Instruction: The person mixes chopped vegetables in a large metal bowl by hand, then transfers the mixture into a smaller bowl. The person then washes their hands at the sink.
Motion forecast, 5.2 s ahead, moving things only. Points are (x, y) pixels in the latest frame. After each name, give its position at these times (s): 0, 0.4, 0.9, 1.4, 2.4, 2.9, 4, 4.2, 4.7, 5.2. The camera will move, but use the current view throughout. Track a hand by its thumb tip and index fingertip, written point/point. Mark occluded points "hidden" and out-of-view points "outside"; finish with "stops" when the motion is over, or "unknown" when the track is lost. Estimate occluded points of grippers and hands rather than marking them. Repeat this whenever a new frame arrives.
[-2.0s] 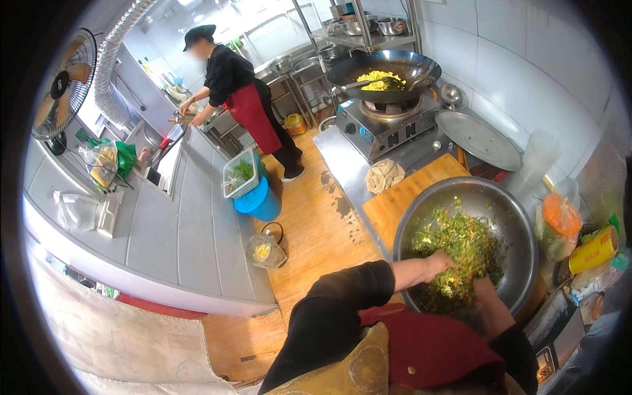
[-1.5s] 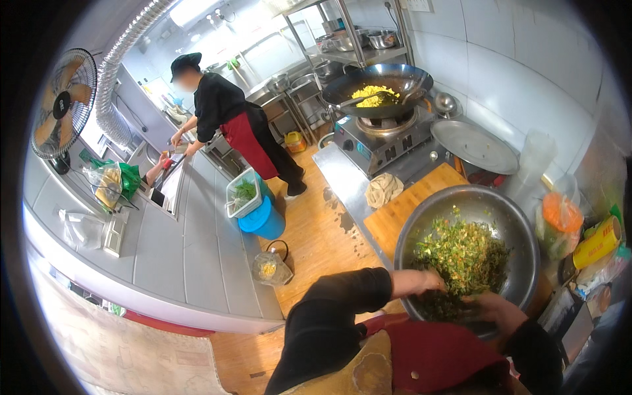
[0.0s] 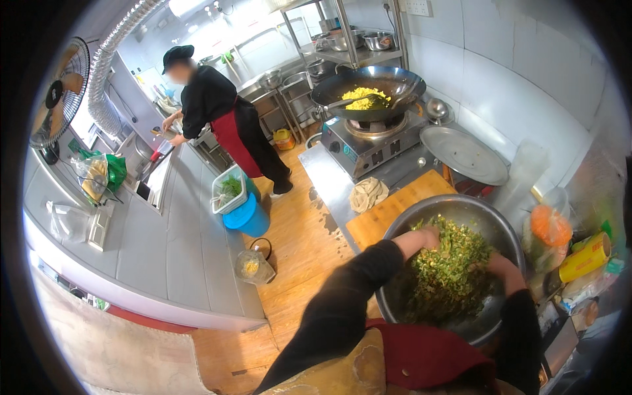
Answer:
chopped vegetable mixture: (449, 269) (443, 269) (443, 270) (445, 275) (433, 274) (436, 279) (440, 282) (440, 282) (446, 279) (440, 284)
left hand: (436, 251)/(436, 247) (433, 256)/(435, 256) (443, 277)/(443, 279) (418, 280)/(414, 274) (420, 252)/(416, 249) (402, 271)/(407, 267) (411, 247)/(421, 235) (416, 246)/(421, 235) (420, 233)/(419, 229) (417, 237)/(416, 230)
right hand: (470, 270)/(471, 256) (461, 275)/(464, 266) (441, 286)/(437, 281) (459, 305)/(461, 299) (446, 276)/(448, 270) (447, 264)/(450, 260) (442, 300)/(430, 290) (466, 251)/(466, 248) (411, 311)/(406, 299) (461, 241)/(464, 238)

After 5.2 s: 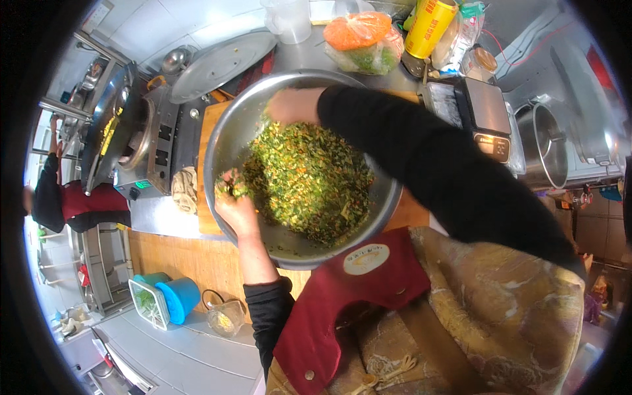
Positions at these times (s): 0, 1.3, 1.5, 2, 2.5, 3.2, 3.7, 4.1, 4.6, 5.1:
chopped vegetable mixture: (308, 180) (303, 168) (305, 169) (303, 168) (306, 165) (303, 168) (304, 180) (302, 180) (303, 182) (311, 175)
left hand: (239, 178)/(234, 174) (264, 197)/(264, 185) (257, 201)/(251, 183) (253, 197)/(251, 183) (310, 201)/(319, 201) (277, 203)/(284, 190) (263, 199)/(257, 191) (257, 198)/(250, 189) (246, 195)/(246, 186) (247, 194)/(246, 185)
right hand: (283, 129)/(284, 124) (331, 181)/(329, 186) (322, 227)/(319, 230) (361, 179)/(362, 175) (328, 216)/(329, 213) (313, 180)/(313, 168) (308, 173)/(313, 152) (338, 171)/(317, 157) (338, 190)/(317, 177) (342, 156)/(331, 145)

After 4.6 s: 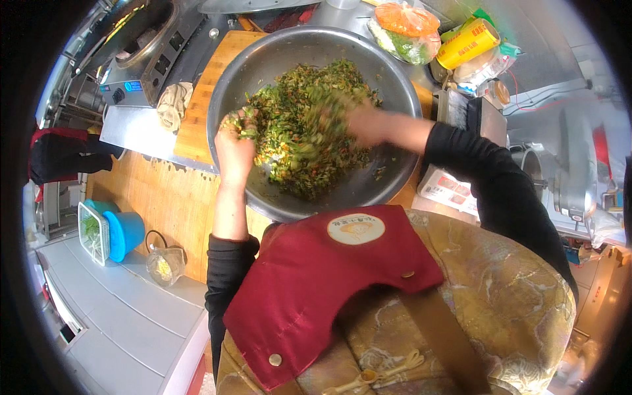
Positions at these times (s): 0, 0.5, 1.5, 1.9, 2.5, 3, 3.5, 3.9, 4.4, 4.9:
chopped vegetable mixture: (308, 128) (311, 129) (305, 129) (301, 133) (301, 142) (309, 134) (306, 131) stops
left hand: (247, 121)/(250, 112) (247, 120)/(250, 110) (235, 118)/(231, 112) (236, 117)/(231, 113) (225, 121)/(224, 115) (237, 120)/(235, 115) (243, 119)/(241, 114) stops
right hand: (337, 150)/(319, 131) (349, 120)/(340, 107) (341, 156)/(321, 152) (298, 153)/(282, 142) (291, 86)/(286, 81) (306, 120)/(311, 123) (314, 121)/(305, 122) (306, 170)/(286, 148) (258, 154)/(253, 138) (335, 109)/(341, 102)

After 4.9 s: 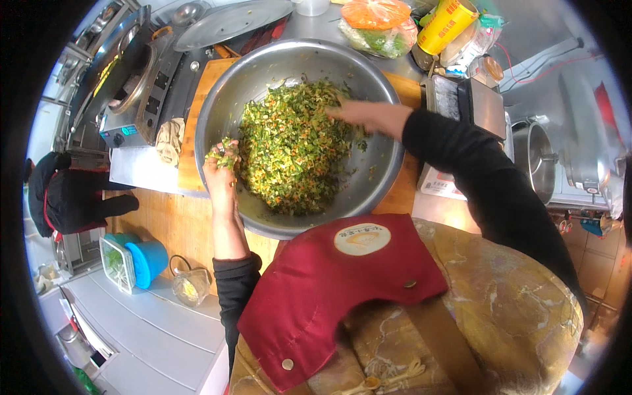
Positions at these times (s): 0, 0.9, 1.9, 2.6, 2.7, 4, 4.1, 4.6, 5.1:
left hand: (230, 150)/(230, 147) (228, 145)/(227, 139) (220, 145)/(219, 140) (290, 140)/(287, 124) (300, 132)/(302, 128) (288, 114)/(293, 113) (319, 125)/(323, 123) (281, 114)/(290, 107) (272, 104)/(280, 98)
right hand: (318, 121)/(326, 111) (289, 116)/(299, 103) (320, 149)/(309, 141) (318, 74)/(300, 81) (322, 66)/(296, 74) (298, 104)/(310, 81) (294, 108)/(314, 72) (310, 126)/(288, 112) (313, 136)/(302, 130)

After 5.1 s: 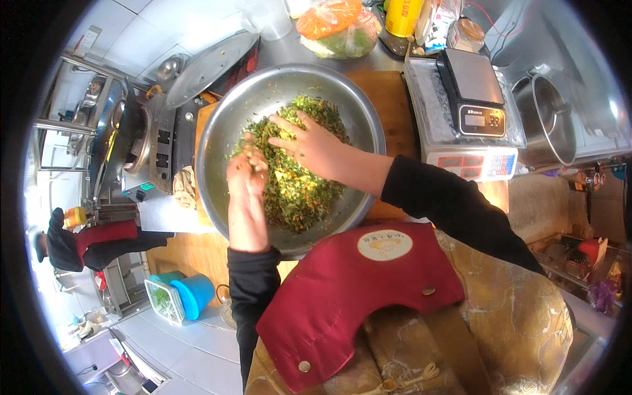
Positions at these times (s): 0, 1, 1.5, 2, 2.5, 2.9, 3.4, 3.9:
left hand: (250, 141)/(257, 133) (213, 154)/(263, 127) (264, 127)/(260, 132) (280, 161)/(273, 150) (295, 184)/(290, 151) (293, 186)/(296, 169) (280, 192)/(284, 172) (247, 205)/(240, 191)
right hand: (297, 159)/(286, 156) (284, 114)/(287, 112) (259, 172)/(258, 165) (273, 149)/(281, 152) (278, 121)/(285, 128) (279, 124)/(281, 130) (258, 111)/(267, 113) (309, 121)/(302, 114)

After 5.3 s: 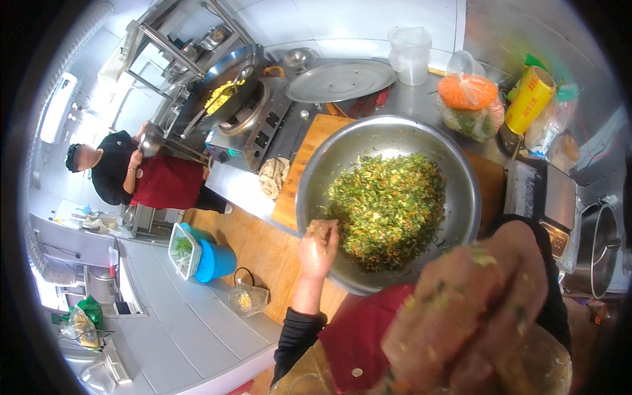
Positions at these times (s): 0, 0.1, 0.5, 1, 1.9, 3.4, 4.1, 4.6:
right hand: (515, 348)/(382, 386) (462, 386)/outside (381, 246)/(379, 242) (383, 247)/(379, 235) (409, 214)/(408, 202) (381, 190)/(375, 184) (422, 377)/(381, 375) (407, 249)/(396, 242)

